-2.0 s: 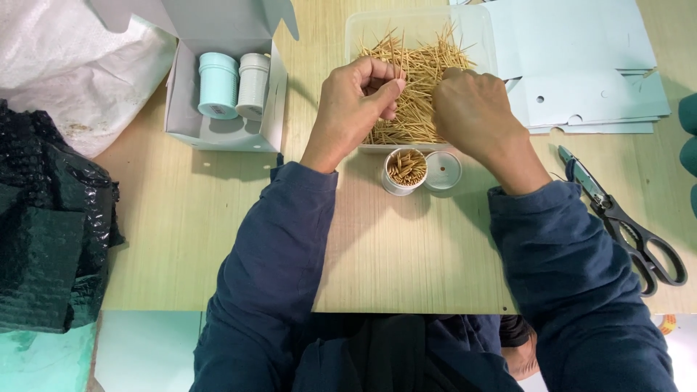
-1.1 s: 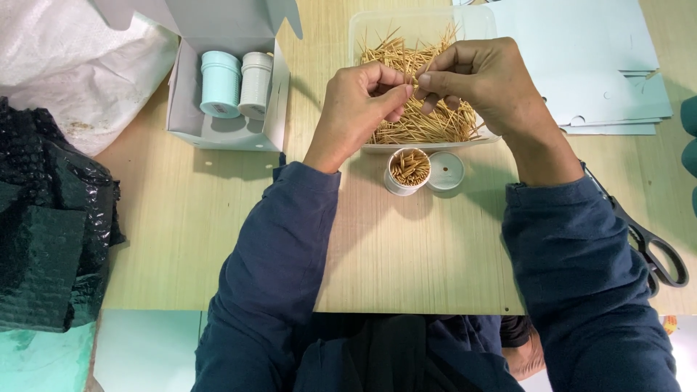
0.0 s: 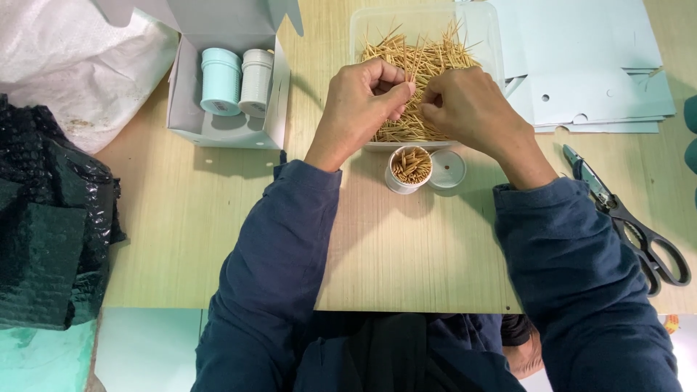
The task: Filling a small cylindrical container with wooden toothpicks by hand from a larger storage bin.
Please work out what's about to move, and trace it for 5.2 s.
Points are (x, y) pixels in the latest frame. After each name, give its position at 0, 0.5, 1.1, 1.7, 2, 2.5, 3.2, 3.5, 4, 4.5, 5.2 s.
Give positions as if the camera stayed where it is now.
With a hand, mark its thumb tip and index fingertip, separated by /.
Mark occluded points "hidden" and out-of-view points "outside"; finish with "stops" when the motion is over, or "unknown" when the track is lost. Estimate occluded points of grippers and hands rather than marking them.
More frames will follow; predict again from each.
small bunch of wooden toothpicks: (412, 82) (413, 81) (416, 83) (427, 105) (420, 139) (408, 154) hidden hidden hidden hidden hidden
left hand: (410, 87)/(408, 93) (412, 85)/(409, 92) (415, 89)/(409, 96) (425, 125)/(420, 132) (416, 152)/(416, 149) (397, 157)/(393, 162) (382, 142)/(367, 153) (391, 90)/(394, 92) (390, 98)/(393, 101) (396, 104)/(394, 104) (404, 95)/(402, 92)
right hand: (432, 106)/(431, 118) (428, 73)/(431, 76) (420, 70)/(428, 65) (435, 88)/(431, 65) (430, 126)/(426, 119) (412, 149)/(409, 142) (401, 172)/(405, 168) (417, 118)/(418, 119) (411, 132)/(400, 89) (429, 99)/(422, 89) (426, 58)/(428, 63)

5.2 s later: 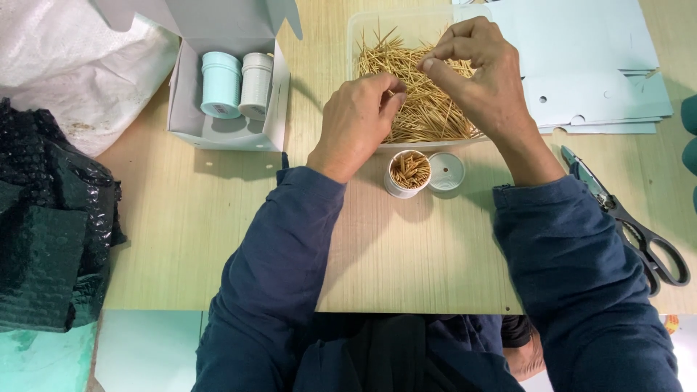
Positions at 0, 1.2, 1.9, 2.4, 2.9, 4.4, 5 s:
small bunch of wooden toothpicks: hidden (403, 80) (404, 78) (415, 79) (415, 71) (413, 53) (398, 47)
left hand: (403, 97)/(400, 95) (403, 87)/(402, 86) (408, 89)/(413, 71) (420, 87)/(421, 69) (418, 78)/(418, 72) (411, 66)/(411, 63) (402, 61)/(405, 58)
right hand: (423, 61)/(426, 66) (430, 100)/(431, 100) (461, 89)/(453, 90) (413, 84)/(421, 88) (425, 88)/(422, 85) (408, 69)/(410, 77) (417, 88)/(415, 88)

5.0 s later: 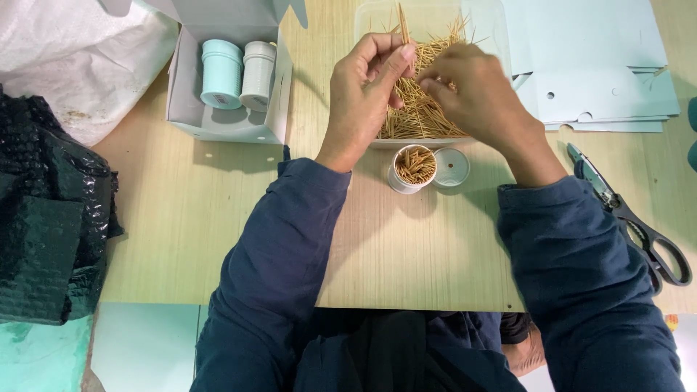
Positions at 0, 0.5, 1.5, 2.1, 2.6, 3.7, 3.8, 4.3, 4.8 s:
small bunch of wooden toothpicks: (406, 38) (406, 39) (428, 57) (442, 61) (446, 91) hidden hidden hidden hidden
left hand: (410, 53)/(413, 50) (412, 52)/(412, 50) (432, 67)/(431, 69) (443, 80)/(444, 76) (444, 107)/(443, 110) (385, 126)/(390, 133) (386, 102)/(394, 104) (350, 98)/(369, 109) (373, 97)/(382, 100)
right hand: (424, 82)/(421, 81) (435, 64)/(425, 56) (450, 47)/(452, 40) (454, 34)/(457, 21) (453, 70)/(455, 66) (406, 163)/(412, 170) (404, 165)/(421, 165) (424, 50)/(408, 57) (416, 74)/(403, 74)

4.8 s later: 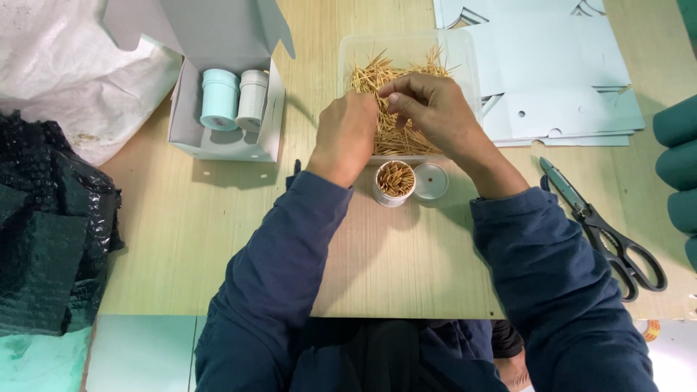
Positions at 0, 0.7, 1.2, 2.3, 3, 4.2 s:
small bunch of wooden toothpicks: hidden hidden hidden (421, 83) (412, 68) (408, 67)
left hand: (358, 119)/(366, 121) (367, 106)/(365, 114) (379, 125)/(375, 129) (374, 73)/(373, 85) (352, 59)/(371, 49) (370, 72)/(373, 74)
right hand: (391, 98)/(380, 98) (384, 116)/(376, 110) (403, 125)/(386, 119) (418, 98)/(399, 78) (408, 78)/(399, 87) (404, 83)/(401, 92)

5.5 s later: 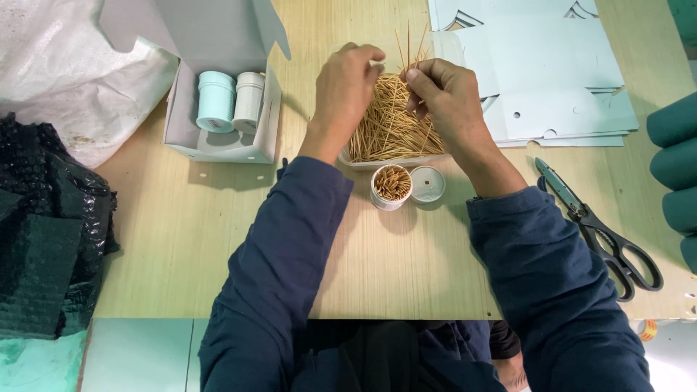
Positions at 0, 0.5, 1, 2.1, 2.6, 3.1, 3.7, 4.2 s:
small bunch of wooden toothpicks: (411, 58) (409, 60) (408, 58) (402, 100) (396, 160) hidden hidden hidden
left hand: (381, 68)/(382, 56) (385, 65)/(385, 64) (374, 45)/(374, 45) (404, 113)/(403, 111) (399, 165)/(399, 167) (370, 163)/(376, 169) (367, 153)/(376, 153) (345, 75)/(355, 57)
right hand: (408, 73)/(403, 85) (404, 75)/(404, 90) (406, 71)/(405, 82) (404, 119)/(410, 133) (405, 150)/(395, 154) (387, 182)/(389, 179) (391, 157)/(389, 155) (376, 58)/(371, 60)

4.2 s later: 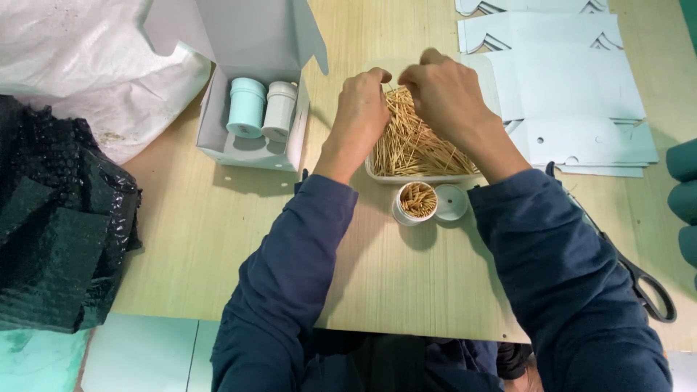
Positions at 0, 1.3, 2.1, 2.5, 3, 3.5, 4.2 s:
small bunch of wooden toothpicks: hidden (424, 81) (421, 88) (401, 79) (403, 78) (428, 89) (428, 83)
left hand: (376, 93)/(387, 77) (415, 91)/(419, 88) (419, 85)/(422, 83) (392, 72)/(396, 74) (413, 91)/(411, 94) (429, 100)/(432, 100) (430, 98)/(429, 99)
right hand: (409, 80)/(403, 81) (449, 84)/(444, 90) (425, 98)/(424, 97) (421, 99)/(425, 93) (444, 76)/(443, 78) (451, 67)/(446, 62) (461, 74)/(465, 75)

